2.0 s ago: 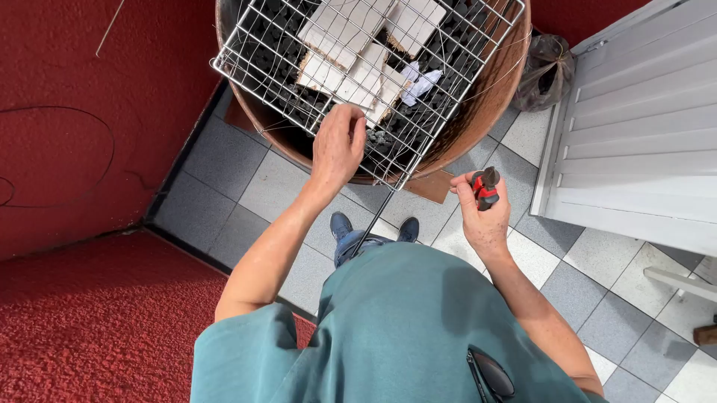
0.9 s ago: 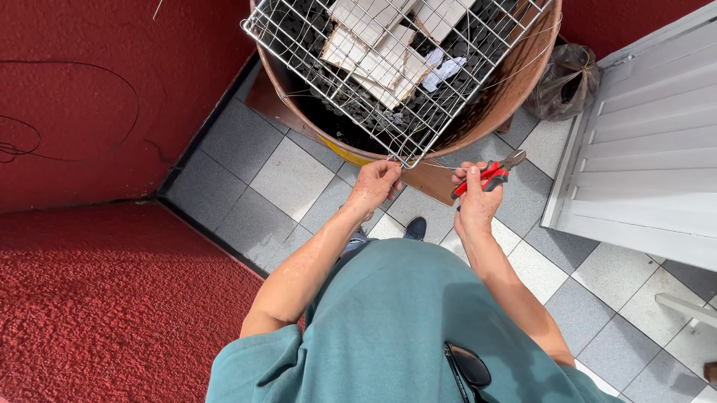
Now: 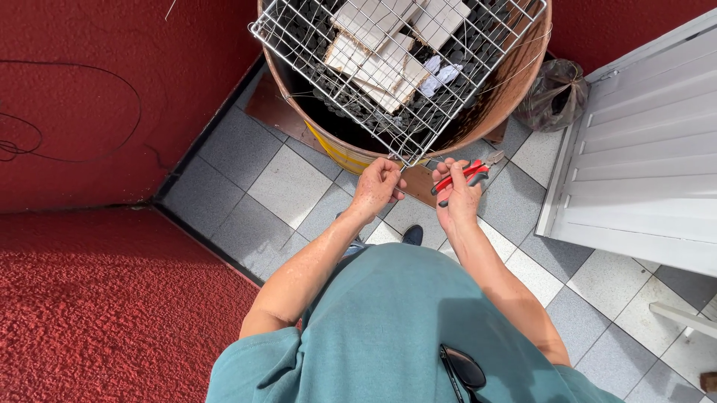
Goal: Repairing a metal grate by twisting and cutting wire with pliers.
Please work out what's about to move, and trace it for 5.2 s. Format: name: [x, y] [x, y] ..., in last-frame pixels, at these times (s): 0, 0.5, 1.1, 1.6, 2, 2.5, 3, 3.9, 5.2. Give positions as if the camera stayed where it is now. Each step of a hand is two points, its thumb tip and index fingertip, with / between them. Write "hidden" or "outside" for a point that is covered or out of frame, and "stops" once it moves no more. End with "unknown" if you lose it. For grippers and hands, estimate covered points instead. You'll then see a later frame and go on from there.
red-handled cutting pliers: [473, 172] [474, 175] [512, 132] [488, 150] [484, 151] [478, 151] [475, 155] [481, 156] [483, 157]
metal wire grate: [399, 31] [399, 31] [399, 31] [399, 31] [399, 31] [407, 25] [403, 27] [409, 26] [410, 21]
long black metal rod: hidden hidden hidden hidden [393, 190] [440, 135] [440, 138] [449, 131] [455, 123]
short thin tie wire: [419, 165] [421, 165] [443, 150] [434, 153] stops
left hand: [397, 169]/[400, 172] [401, 173]/[401, 174] [401, 169]/[404, 171] [402, 163]/[402, 170] [386, 154]/[382, 143] [398, 158]/[411, 152] [403, 159]/[413, 153] [411, 156]/[415, 151] [416, 155]/[420, 153]
right hand: [457, 165]/[458, 164] [457, 168]/[460, 168] [494, 126]/[501, 123] [468, 148]/[474, 146] [465, 147]/[470, 146] [457, 153]/[464, 149] [454, 156]/[461, 154] [460, 152]/[467, 152] [463, 153]/[472, 151]

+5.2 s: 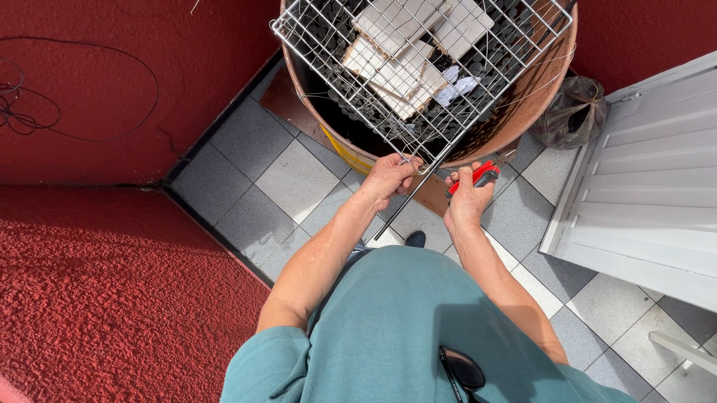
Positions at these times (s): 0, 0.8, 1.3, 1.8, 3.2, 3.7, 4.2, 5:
red-handled cutting pliers: [484, 172] [482, 191] [490, 188] [498, 186] [494, 173] [492, 171] [492, 171] [495, 163]
metal wire grate: [422, 34] [424, 70] [439, 76] [440, 79] [437, 43] [439, 41] [439, 47] [441, 49]
long black metal rod: [459, 137] [503, 108] [540, 76] [517, 114] [505, 109] [505, 110] [504, 114] [518, 101]
short thin tie wire: [435, 168] [434, 189] hidden hidden [449, 169] [447, 167] [448, 170] [456, 171]
left hand: [417, 165]/[422, 163] [420, 187]/[414, 189] [430, 183]/[427, 185] [437, 190]/[433, 195] [436, 172]/[430, 166] [435, 169]/[419, 158] [441, 181]/[430, 172] [429, 195]/[436, 163]
right hand: [464, 167]/[474, 166] [462, 188]/[470, 185] unknown

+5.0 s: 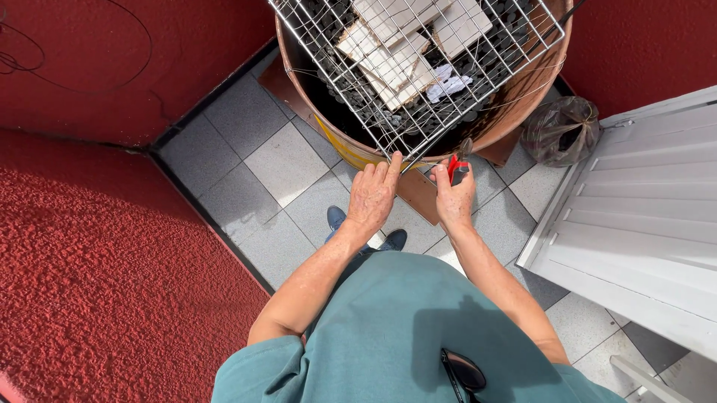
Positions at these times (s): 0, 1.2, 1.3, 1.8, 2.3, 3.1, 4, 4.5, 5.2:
red-handled cutting pliers: [458, 163] [426, 169] [417, 168] [409, 169] [411, 164] [445, 156] [455, 141] [463, 110] [468, 113]
metal wire grate: [412, 31] [399, 42] [398, 43] [402, 39] [404, 41] [400, 35] [399, 36] [398, 33] [407, 30]
long black metal rod: [484, 98] [505, 91] [505, 91] [513, 89] [511, 91] [513, 90] [488, 89] [477, 89] [481, 88]
short thin tie wire: [417, 166] [401, 165] [400, 165] [394, 158] [391, 154] [402, 157] [399, 160] [399, 160] hidden
left hand: [386, 185]/[395, 153] [382, 189]/[390, 156] [382, 190]/[391, 158] [397, 186]/[399, 177] [396, 185]/[401, 168] [389, 182]/[395, 155] [398, 174]/[396, 161] [396, 175]/[394, 160] [377, 113]/[358, 86]
right hand: [439, 166]/[443, 163] [429, 174]/[429, 158] [431, 172]/[424, 154] [401, 182]/[401, 162] [411, 164]/[413, 148] [434, 162]/[440, 147] [441, 149]/[445, 142] [447, 113]/[449, 115] [452, 112]/[451, 114]

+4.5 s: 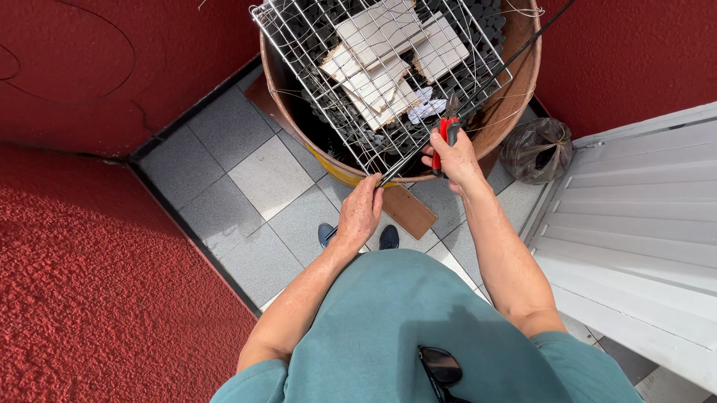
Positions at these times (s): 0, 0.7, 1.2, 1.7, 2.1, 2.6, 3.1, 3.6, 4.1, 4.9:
red-handled cutting pliers: [447, 129] [452, 132] [450, 136] [450, 137] [445, 136] [454, 129] [458, 121] [458, 117] stops
metal wire grate: [383, 54] [392, 52] [394, 50] [397, 47] [394, 51] [390, 48] [382, 46] [383, 46] [390, 44] [393, 47]
left hand: [381, 191]/[378, 176] [362, 130]/[343, 104] [385, 101]/[359, 77] [382, 95]/[363, 68] [383, 104]/[364, 76] [382, 102]/[363, 88] [387, 98]/[366, 88] [386, 96]/[365, 85] [390, 94]/[367, 83] [382, 188]/[366, 181]
right hand: [432, 131]/[434, 133] [436, 131]/[435, 133] [435, 138]/[436, 135] [435, 139]/[435, 134] [428, 139]/[434, 130] [433, 132]/[440, 123] [438, 125]/[448, 116] [432, 128]/[444, 116] [443, 125]/[456, 113] [434, 126]/[453, 114]

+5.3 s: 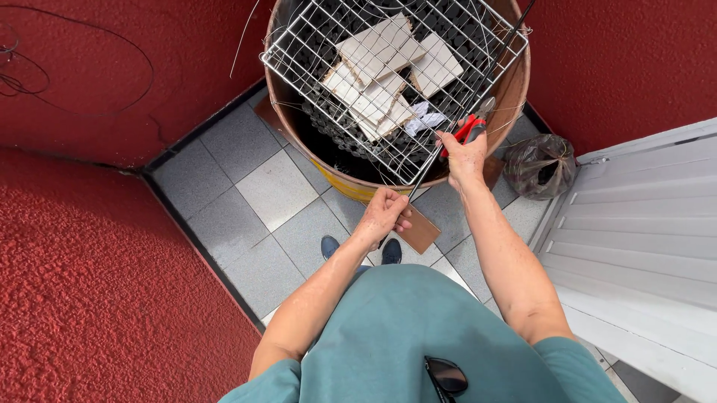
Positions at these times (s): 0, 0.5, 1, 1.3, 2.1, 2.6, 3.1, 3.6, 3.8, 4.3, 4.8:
long black metal rod: [459, 121] [459, 121] [455, 123] [455, 125] [472, 122] [461, 116] [462, 114] [477, 94] [478, 93] [475, 93] [481, 92]
left hand: [404, 196]/[401, 199] [391, 169]/[400, 178] [387, 168]/[394, 177] [382, 166]/[389, 177] [380, 161]/[389, 169] [382, 166]/[389, 179] [391, 183]/[388, 183] [371, 190]/[358, 156] [372, 186]/[364, 159] [370, 190]/[370, 161] [371, 189]/[372, 160]

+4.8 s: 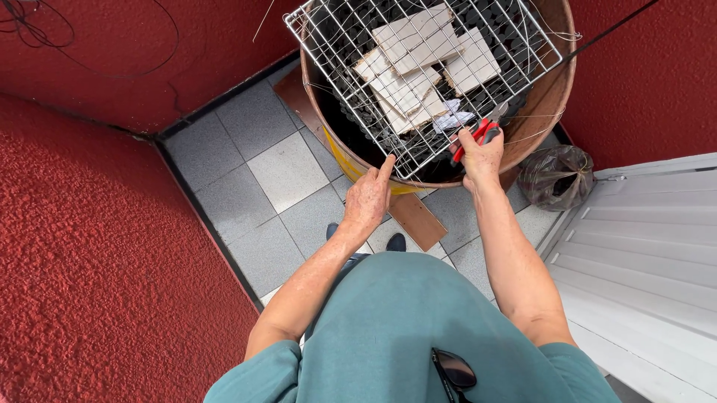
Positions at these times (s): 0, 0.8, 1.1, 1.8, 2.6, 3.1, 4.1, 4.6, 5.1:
red-handled cutting pliers: [484, 130] [507, 184] [497, 216] [380, 131] [326, 94] [318, 94] [325, 94] [334, 102] [350, 128]
long black metal rod: [506, 101] [516, 85] stops
long coiled silver wire: [263, 20] outside outside outside [355, 22] [362, 34] [380, 23] [384, 46] [396, 65]
left hand: [385, 186]/[390, 157] [287, 12]/outside outside [300, 68]/[316, 69] [286, 125]/[300, 113] [295, 88]/[298, 86] [304, 89]/[306, 84] [310, 100]/[313, 91] [333, 123]/[334, 111]
right hand: [462, 131]/[480, 124] [495, 178]/[504, 170] [483, 211]/[495, 204] [378, 143]/[381, 117] [325, 108]/[333, 93] [311, 114]/[326, 100] [319, 110]/[329, 110] [319, 108]/[331, 115] [330, 135]/[338, 154]

